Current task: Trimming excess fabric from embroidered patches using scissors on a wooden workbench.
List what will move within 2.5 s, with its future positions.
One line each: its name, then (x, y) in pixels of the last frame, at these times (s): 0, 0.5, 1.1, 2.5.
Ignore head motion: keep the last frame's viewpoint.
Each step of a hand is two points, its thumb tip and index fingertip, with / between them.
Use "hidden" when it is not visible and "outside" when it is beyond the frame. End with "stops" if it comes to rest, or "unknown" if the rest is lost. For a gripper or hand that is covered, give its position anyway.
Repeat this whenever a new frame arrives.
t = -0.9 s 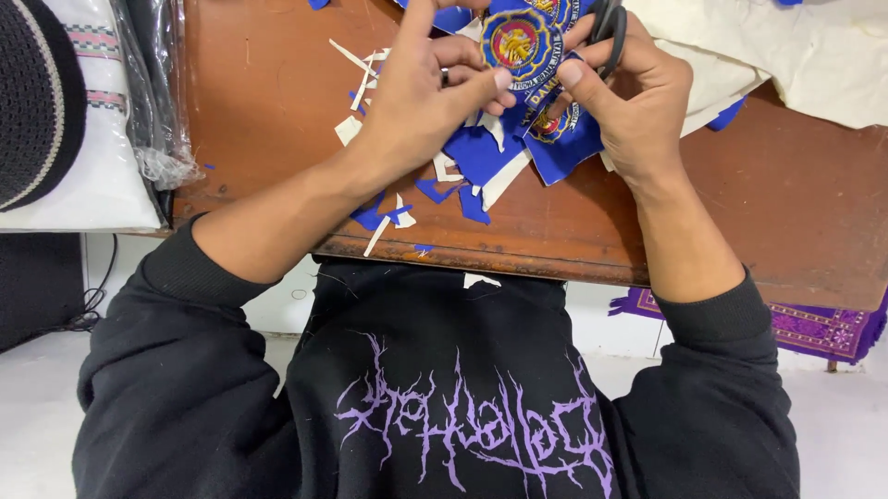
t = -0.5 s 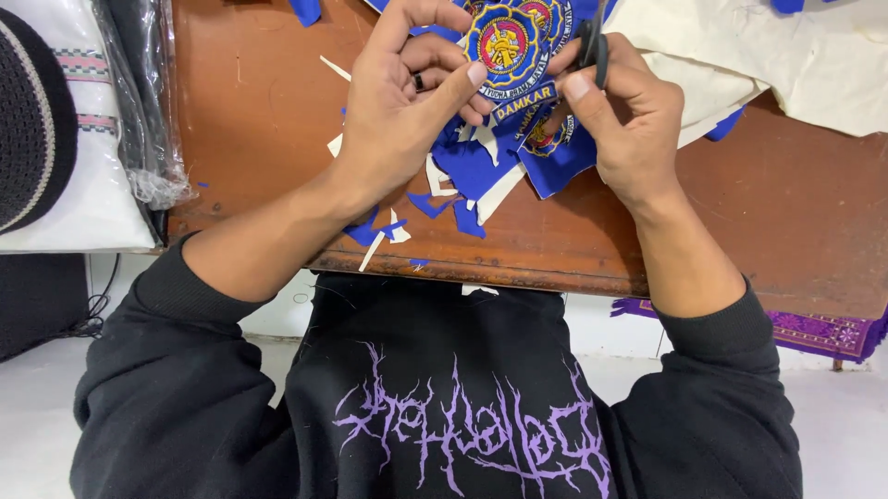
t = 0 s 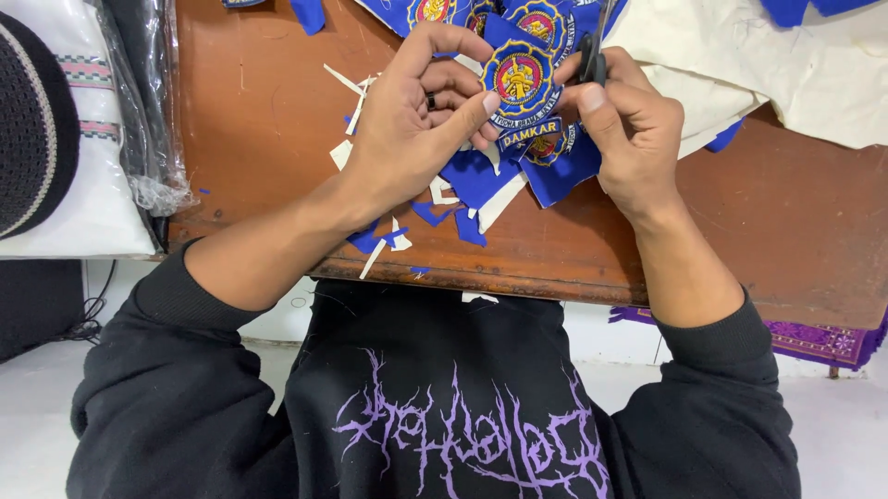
blue embroidered DAMKAR patch: (520, 87) (518, 88) (539, 63) (534, 82)
left hand: (499, 99)/(485, 58) (493, 89)/(485, 62) (489, 101)/(503, 74) (460, 54)/(495, 66)
right hand: (588, 91)/(557, 107) (542, 108)/(545, 116) (561, 96)/(558, 126) (561, 101)/(557, 113)

